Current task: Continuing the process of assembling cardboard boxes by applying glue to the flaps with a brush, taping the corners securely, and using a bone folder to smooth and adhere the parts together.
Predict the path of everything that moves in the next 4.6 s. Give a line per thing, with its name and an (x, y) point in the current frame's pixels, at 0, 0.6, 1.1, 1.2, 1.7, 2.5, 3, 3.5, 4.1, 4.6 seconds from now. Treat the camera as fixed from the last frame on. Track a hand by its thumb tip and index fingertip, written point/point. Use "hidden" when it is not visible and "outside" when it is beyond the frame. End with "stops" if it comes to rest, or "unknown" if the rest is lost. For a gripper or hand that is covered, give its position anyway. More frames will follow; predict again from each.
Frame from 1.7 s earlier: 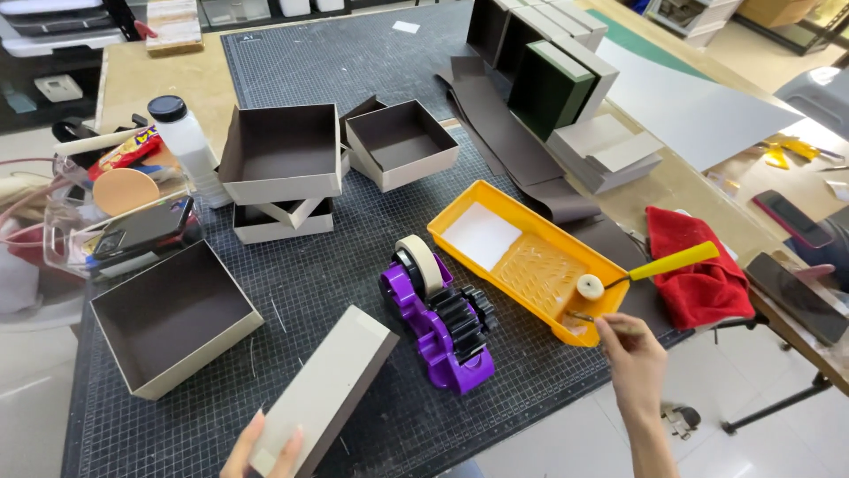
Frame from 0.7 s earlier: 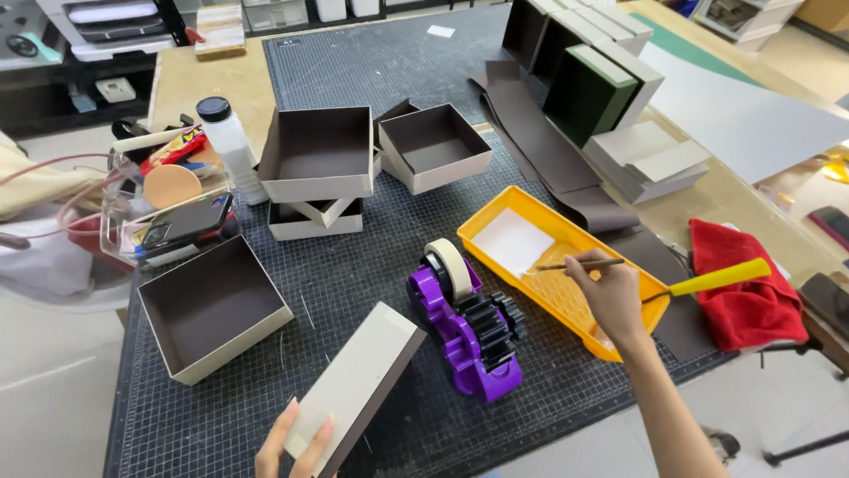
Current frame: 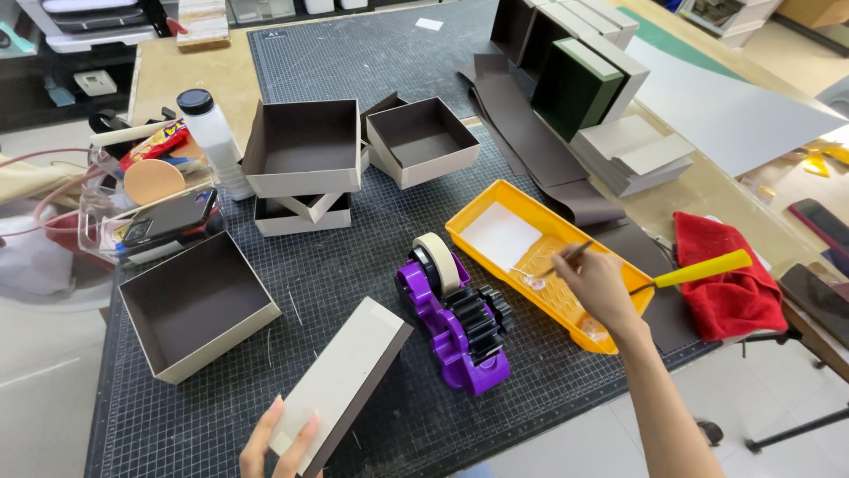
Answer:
cream cardboard box with dark brown lining: (340, 386) (340, 386) (339, 392) (342, 389) (378, 391) (391, 392) (386, 397) (393, 389) (395, 392) (389, 398)
wooden-handled glue brush: (562, 262) (567, 265) (575, 268) (571, 273) (600, 332) outside (522, 403) (504, 442) outside (525, 325)
left hand: (323, 455)/(315, 421) (322, 453)/(315, 421) (325, 460)/(314, 427) (328, 457)/(317, 425) (370, 466)/(359, 434) outside/(354, 437) outside/(350, 441) outside/(348, 439) (377, 453)/(347, 439) (384, 465)/(352, 439)
right hand: (553, 257)/(559, 277) (557, 263)/(558, 273) (561, 264)/(562, 276) (559, 271)/(561, 284) (567, 315)/(578, 325) outside (459, 385)/(466, 390) (450, 435)/(455, 432) outside (476, 334)/(479, 347)

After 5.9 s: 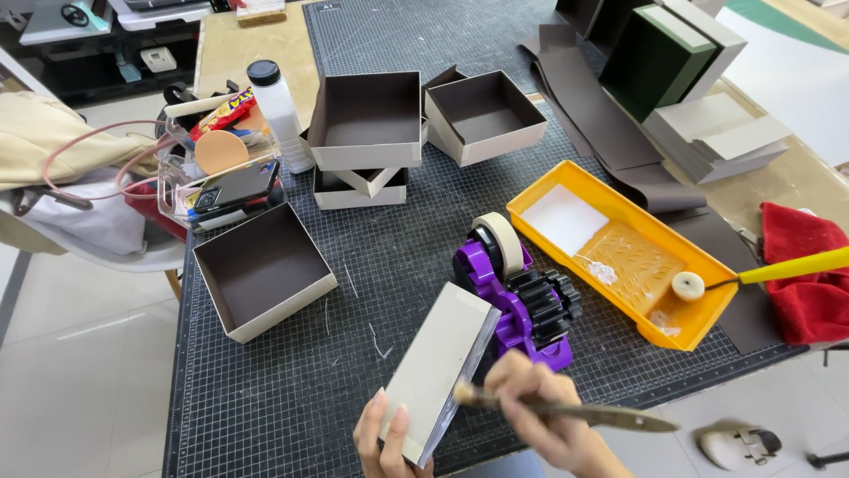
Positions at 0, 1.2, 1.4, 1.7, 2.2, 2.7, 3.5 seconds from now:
cream cardboard box with dark brown lining: (439, 372) (434, 370) (437, 369) (442, 361) (445, 355) (443, 362) (402, 350)
wooden-handled glue brush: (564, 410) (588, 331) (590, 338) (522, 445) (522, 444) (562, 345) (683, 287)
left hand: (421, 435)/(400, 415) (416, 442)/(396, 414) (419, 428)/(397, 409) (428, 410)/(398, 402) (428, 410)/(400, 398) (431, 419)/(401, 403) (371, 397)/(331, 367)
right hand: (510, 383)/(513, 394) (530, 321)/(523, 325) (523, 333)/(517, 342) (476, 416)/(476, 430) (486, 441)/(494, 445) (506, 353)/(502, 368) (661, 273)/(649, 262)

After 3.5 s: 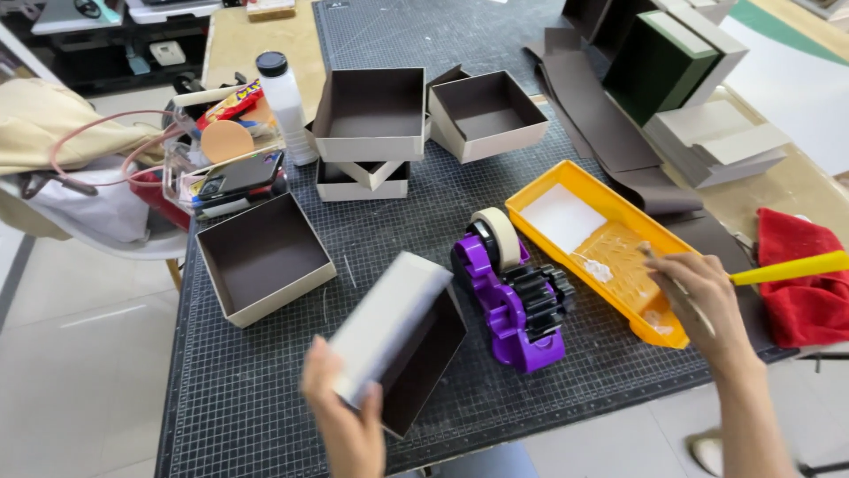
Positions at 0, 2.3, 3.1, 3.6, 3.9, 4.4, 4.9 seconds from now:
cream cardboard box with dark brown lining: (399, 341) (430, 321) (429, 324) (439, 332) (416, 337) (415, 331) (449, 376)
white bone folder: hidden (256, 162) (572, 380) (562, 370) (584, 380) (560, 345) (418, 323)
left hand: (368, 386)/(330, 355) (216, 194)/(223, 202) (467, 390)/(468, 348) (356, 355)/(363, 320) (425, 406)/(427, 412) (358, 355)/(339, 329) (403, 410)/(364, 349)

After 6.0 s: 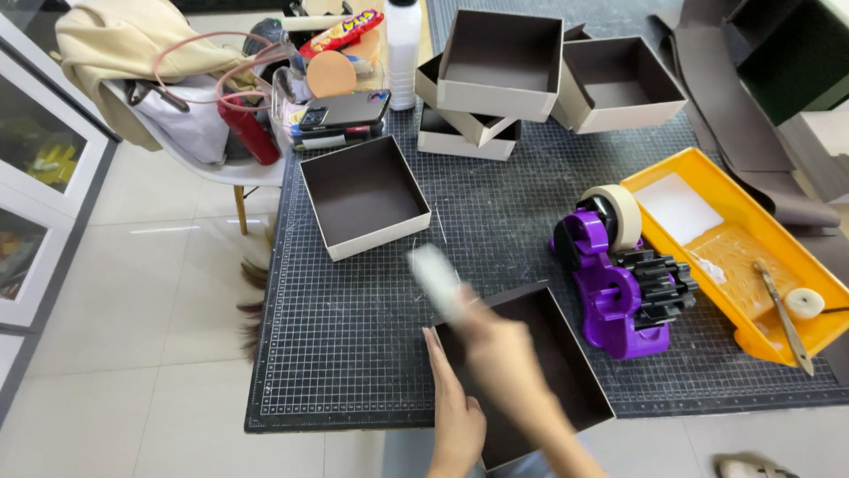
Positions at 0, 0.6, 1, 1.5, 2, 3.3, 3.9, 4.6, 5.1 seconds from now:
cream cardboard box with dark brown lining: (524, 376) (505, 375) (504, 374) (477, 370) (479, 377) (469, 375) (467, 379) (472, 366) (445, 309)
white bone folder: (448, 295) (533, 271) (531, 270) (545, 283) (545, 283) (545, 283) (545, 283) (547, 305) (607, 267)
left hand: (470, 396)/(429, 330) (462, 402)/(429, 331) (455, 400)/(426, 329) (459, 325)/(473, 297) (486, 296)/(491, 304) (426, 309)/(439, 310) (406, 315)/(413, 315) (414, 308)/(385, 286) (403, 321)/(387, 279)
right hand: (477, 326)/(464, 288) (551, 319)/(529, 266) (548, 316)/(531, 273) (517, 311)/(515, 293) (512, 302)/(503, 297) (469, 301)/(468, 311) (441, 308)/(442, 320) (486, 247)/(483, 240) (559, 272)/(553, 230)

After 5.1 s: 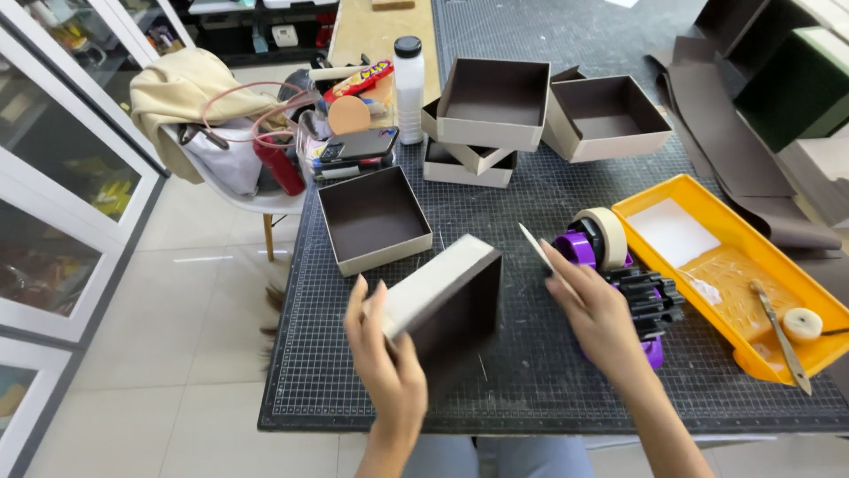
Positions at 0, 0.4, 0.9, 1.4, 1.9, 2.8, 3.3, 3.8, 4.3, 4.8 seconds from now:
cream cardboard box with dark brown lining: (438, 319) (444, 299) (441, 301) (439, 302) (441, 303) (442, 302) (443, 292) (441, 297) (442, 286) (439, 296)
white bone folder: (554, 270) (537, 333) (543, 290) (539, 285) (531, 305) (518, 245) (515, 311) (493, 373) (465, 377) (514, 268)
left hand: (401, 330)/(386, 290) (452, 340)/(426, 311) (449, 346)/(423, 317) (450, 345)/(423, 317) (448, 345)/(422, 317) (448, 345)/(422, 317) (442, 342)/(412, 312) (435, 340)/(402, 313) (438, 344)/(390, 321) (437, 347)/(387, 326)
right hand: (546, 288)/(541, 250) (518, 343)/(494, 310) (526, 307)/(504, 277) (514, 298)/(500, 271) (518, 292)/(493, 275) (520, 251)/(503, 244) (511, 320)/(489, 292) (499, 366)/(464, 345) (476, 374)/(453, 351) (525, 264)/(492, 242)

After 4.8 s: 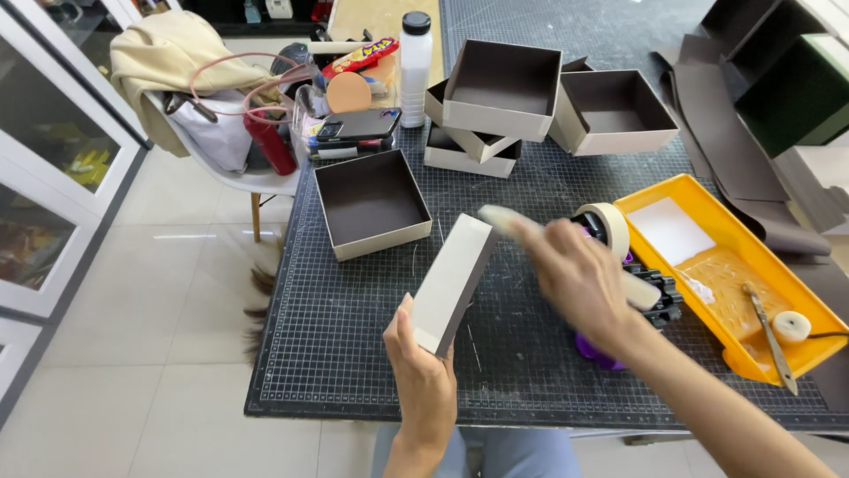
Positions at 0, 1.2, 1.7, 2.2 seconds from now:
white bone folder: (568, 256) (572, 264) (574, 293) (560, 330)
right hand: (542, 256)/(511, 231) (540, 255)/(512, 231) (533, 276)/(504, 255) (525, 321)/(499, 289)

